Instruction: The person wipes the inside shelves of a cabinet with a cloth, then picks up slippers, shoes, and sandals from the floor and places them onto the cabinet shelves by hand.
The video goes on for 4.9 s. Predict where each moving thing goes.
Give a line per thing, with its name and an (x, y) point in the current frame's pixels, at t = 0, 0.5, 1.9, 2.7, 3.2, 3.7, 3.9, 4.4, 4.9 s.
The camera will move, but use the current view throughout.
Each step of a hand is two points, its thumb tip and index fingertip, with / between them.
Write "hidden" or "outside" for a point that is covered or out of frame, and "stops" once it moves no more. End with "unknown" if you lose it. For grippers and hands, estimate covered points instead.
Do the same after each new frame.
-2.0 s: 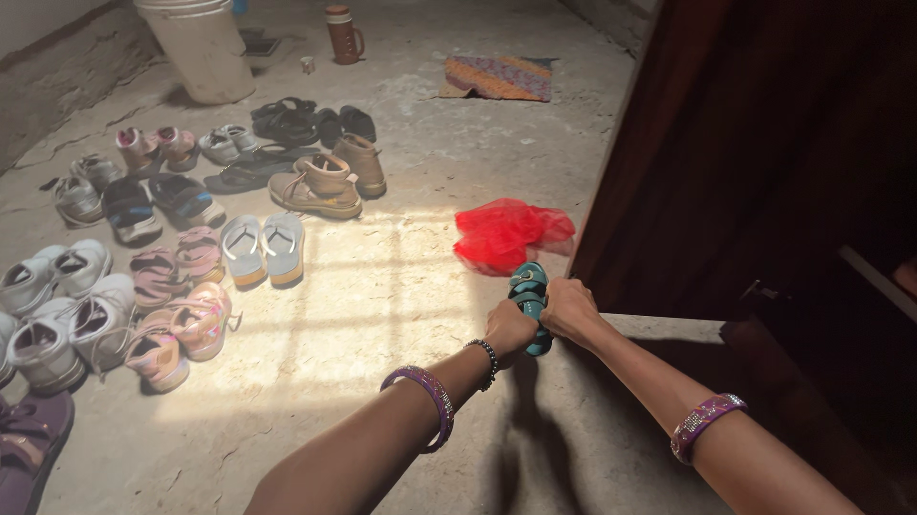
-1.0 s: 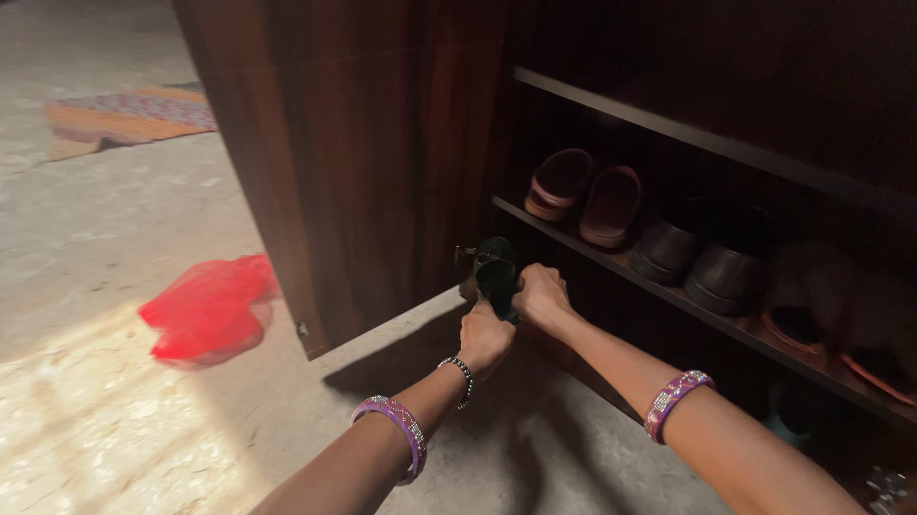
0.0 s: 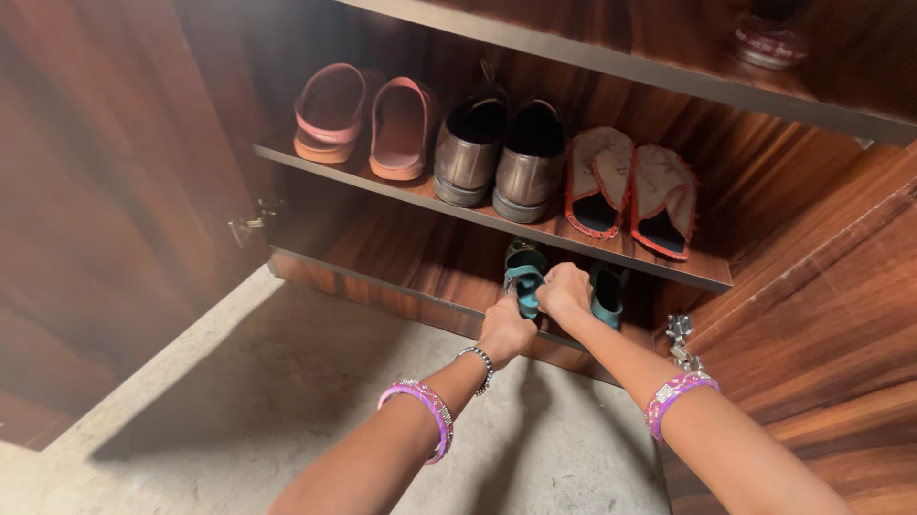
teal child's sandal: (524, 275) (552, 284) (583, 288) (583, 282) (574, 300) hidden hidden hidden hidden
left hand: (528, 323)/(522, 307) (552, 324)/(555, 312) (579, 321)/(576, 308) (575, 307)/(557, 291) (388, 304)/(383, 295) outside/(3, 432) outside unknown
right hand: (548, 293)/(544, 292) (573, 296)/(572, 294) (606, 314)/(619, 309) (577, 306)/(599, 298) (390, 284)/(391, 287) outside/(3, 417) outside unknown

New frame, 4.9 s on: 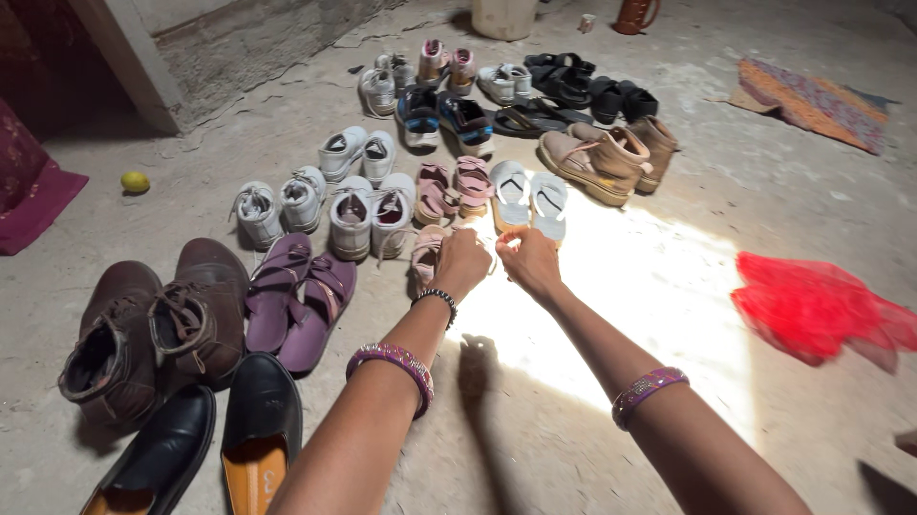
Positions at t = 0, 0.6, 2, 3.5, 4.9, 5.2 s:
pink child's sneaker: (463, 247) (473, 252) (572, 195) outside outside outside
left hand: (482, 248)/(478, 244) (462, 266)/(462, 258) (588, 215)/(577, 223) outside outside outside
right hand: (500, 246)/(501, 245) (456, 266)/(466, 249) (602, 237)/(612, 231) outside outside outside

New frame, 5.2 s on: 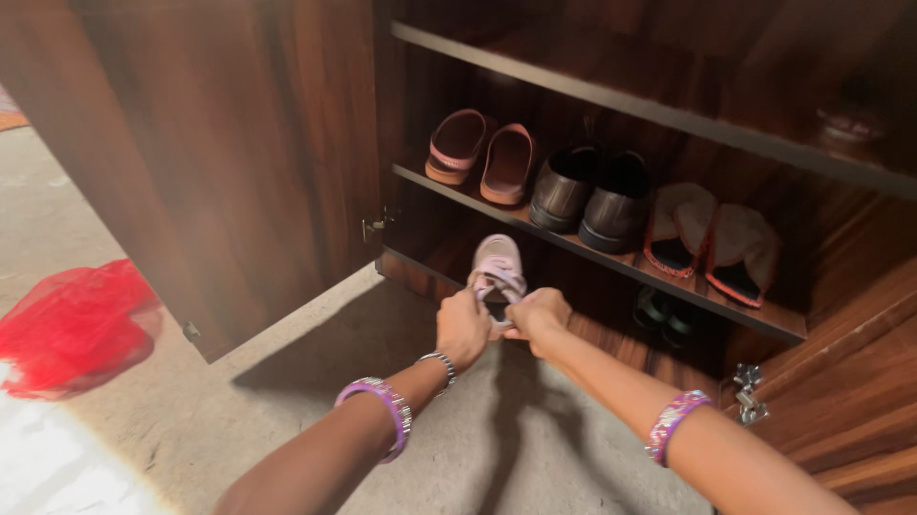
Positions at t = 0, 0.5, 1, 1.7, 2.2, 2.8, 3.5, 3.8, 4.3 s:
pink child's sneaker: (497, 276) (559, 284) (569, 287) (577, 293) (585, 303) stops
left hand: (481, 302)/(477, 303) (546, 303)/(543, 296) (561, 300)/(559, 290) (563, 300)/(557, 282) (467, 283)/(462, 285) (241, 338)/(239, 327) outside outside outside
right hand: (508, 312)/(514, 311) (568, 301)/(575, 303) (579, 285)/(595, 298) (592, 294)/(597, 301) (467, 276)/(468, 281) (239, 325)/(243, 326) outside outside outside

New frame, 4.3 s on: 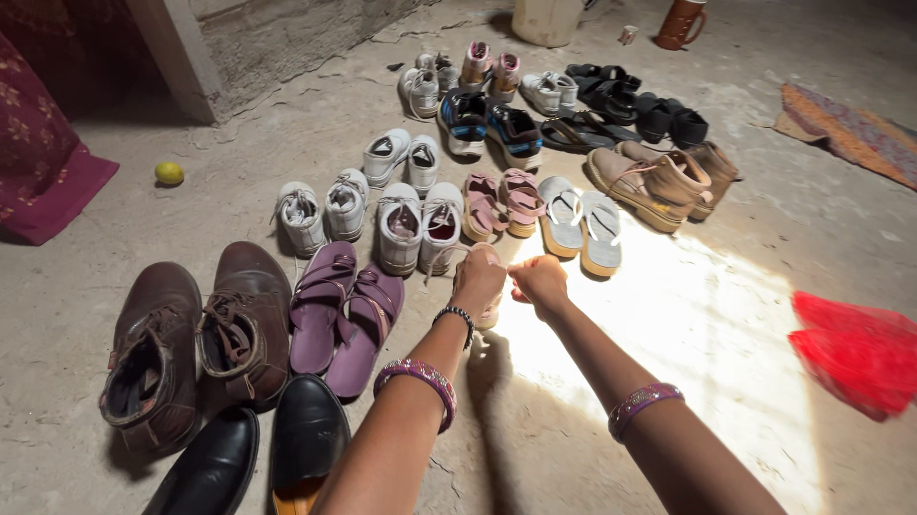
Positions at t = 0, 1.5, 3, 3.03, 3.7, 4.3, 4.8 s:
pink child's sneaker: (487, 298) (587, 230) outside outside outside outside outside
left hand: (498, 267)/(493, 265) (585, 258)/(584, 258) outside outside outside outside outside
right hand: (508, 269)/(517, 281) (615, 260)/(622, 264) outside outside outside outside outside

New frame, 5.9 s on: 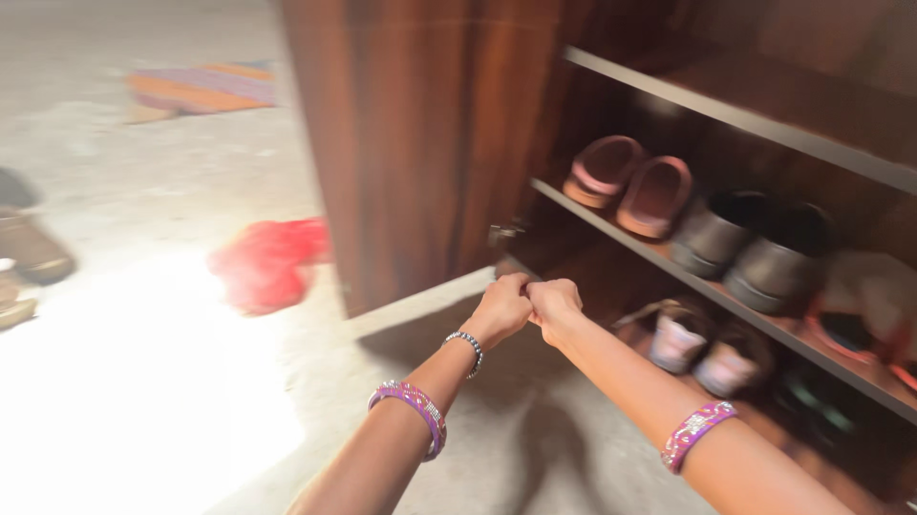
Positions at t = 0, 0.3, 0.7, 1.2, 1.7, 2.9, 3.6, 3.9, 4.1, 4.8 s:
left hand: (525, 300)/(529, 292) (399, 277)/(395, 276) (43, 371)/(44, 371) outside outside outside outside outside outside outside
right hand: (527, 290)/(527, 293) (398, 265)/(405, 271) (33, 352)/(49, 364) outside outside outside outside outside outside outside

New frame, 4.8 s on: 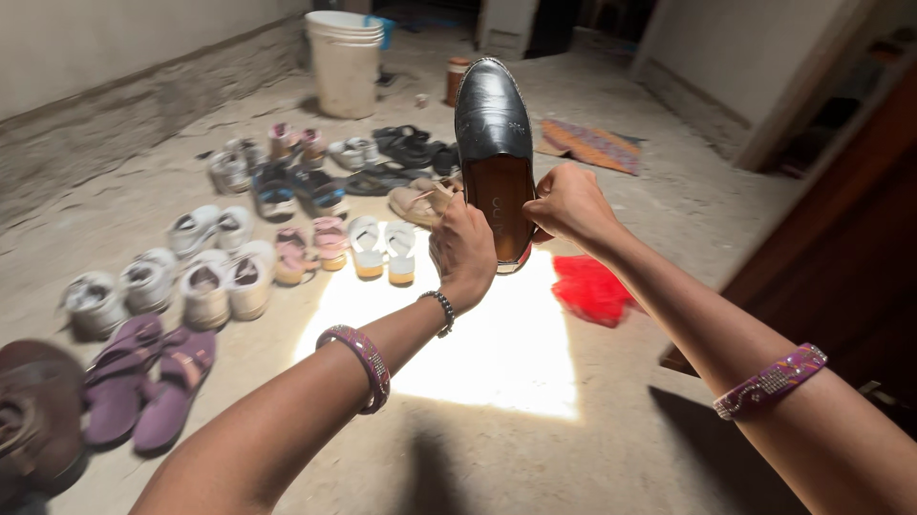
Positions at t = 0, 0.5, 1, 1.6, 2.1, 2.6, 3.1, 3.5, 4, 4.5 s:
black leather loafer: (494, 163) (750, 137) outside outside outside outside outside outside outside outside
left hand: (467, 205)/(470, 216) (660, 196)/(652, 182) (880, 192)/(867, 146) outside outside outside outside outside outside outside
right hand: (531, 216)/(542, 221) (743, 205)/(724, 191) outside outside outside outside outside outside outside outside

